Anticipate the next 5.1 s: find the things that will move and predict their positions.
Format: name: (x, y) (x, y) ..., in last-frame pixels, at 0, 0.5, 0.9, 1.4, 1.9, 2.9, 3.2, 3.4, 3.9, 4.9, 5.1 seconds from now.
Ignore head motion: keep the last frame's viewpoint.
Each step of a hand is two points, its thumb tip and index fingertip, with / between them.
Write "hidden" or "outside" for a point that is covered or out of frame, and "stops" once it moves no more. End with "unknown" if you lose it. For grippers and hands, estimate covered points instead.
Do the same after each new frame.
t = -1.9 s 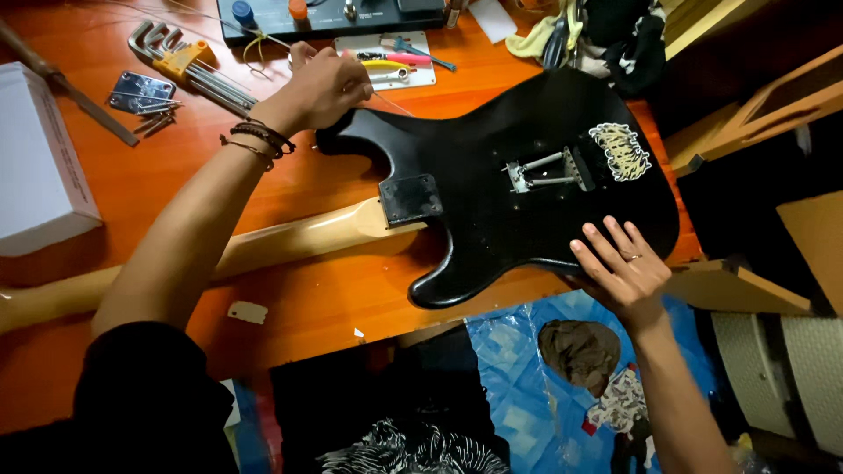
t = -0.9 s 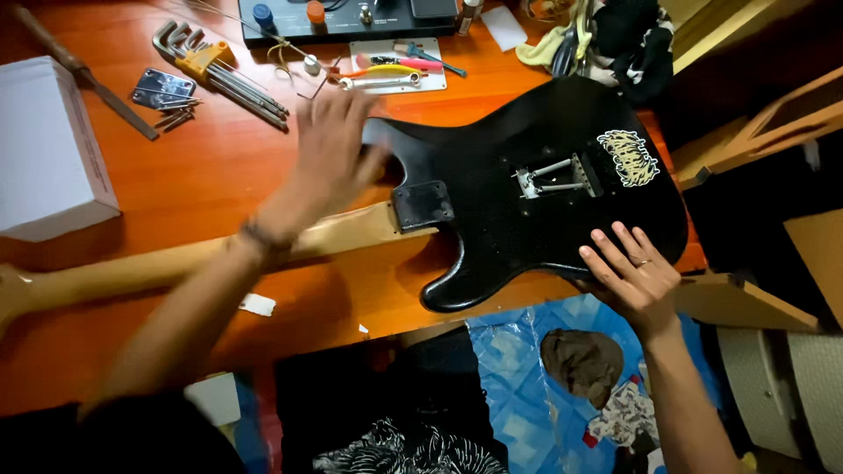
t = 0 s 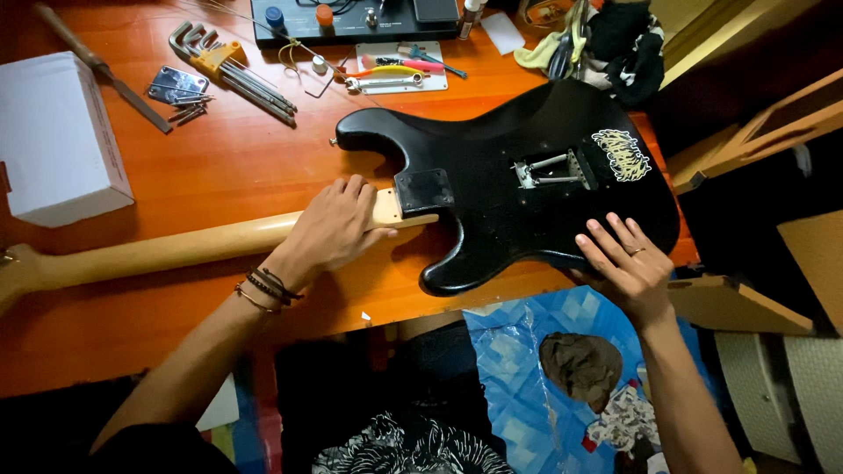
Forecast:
maple guitar neck: (158, 253) (158, 251) (161, 245) (165, 245) (169, 246) (163, 234) stops
left hand: (389, 236)/(369, 199) (386, 232)/(373, 199) (398, 237)/(370, 198) (400, 235)/(373, 202) (423, 168)/(390, 194) (413, 185)/(380, 213) (411, 188)/(381, 214) (410, 186)/(380, 212) (408, 186)/(389, 202) (402, 186)/(381, 184) (405, 188)/(383, 184)
right hand: (568, 267)/(574, 240) (566, 272)/(572, 240) (566, 273)/(572, 242) (567, 272)/(570, 244) (569, 276)/(573, 245) (555, 248)/(567, 215) (449, 130)/(457, 104) (410, 122)/(427, 121) (392, 119)/(429, 145) (394, 123)/(423, 126) (405, 133)/(421, 118)

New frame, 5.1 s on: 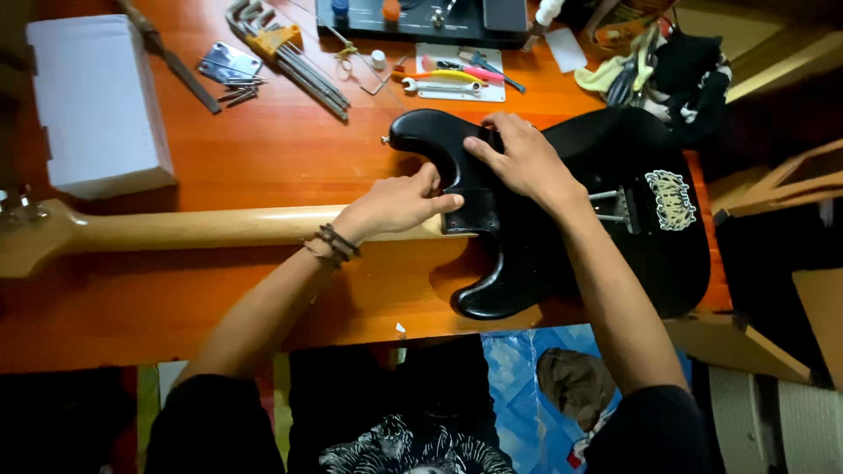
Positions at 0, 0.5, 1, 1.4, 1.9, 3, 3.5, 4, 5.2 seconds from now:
maple guitar neck: (217, 228) (215, 238) (213, 245) (213, 245) (212, 255) (210, 257) (206, 246) stops
left hand: (461, 201)/(434, 191) (465, 202)/(433, 198) (467, 210)/(440, 197) (455, 213)/(436, 205) (459, 216)/(440, 207) (363, 277)/(337, 218) (352, 267)/(341, 223) (349, 256)/(339, 213) (332, 236)/(328, 235)
right hand: (466, 142)/(480, 127) (451, 156)/(468, 121) (441, 167)/(467, 128) (440, 167)/(467, 129) (441, 170)/(463, 133) (450, 188)/(477, 131) (478, 347)/(471, 284) (483, 323)/(477, 280) (291, 115)/(283, 102)

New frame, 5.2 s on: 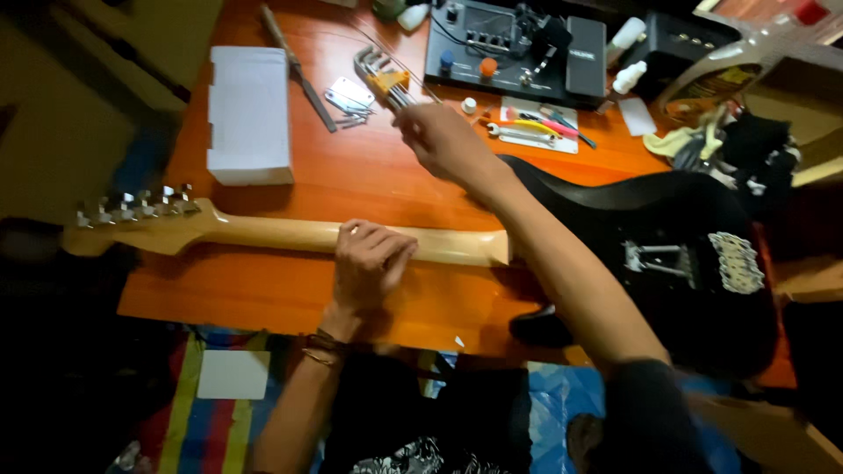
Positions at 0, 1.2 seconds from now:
chrome neck plate: (349, 95) (356, 111)
right hand: (404, 141)/(400, 129) (379, 132)/(368, 106)

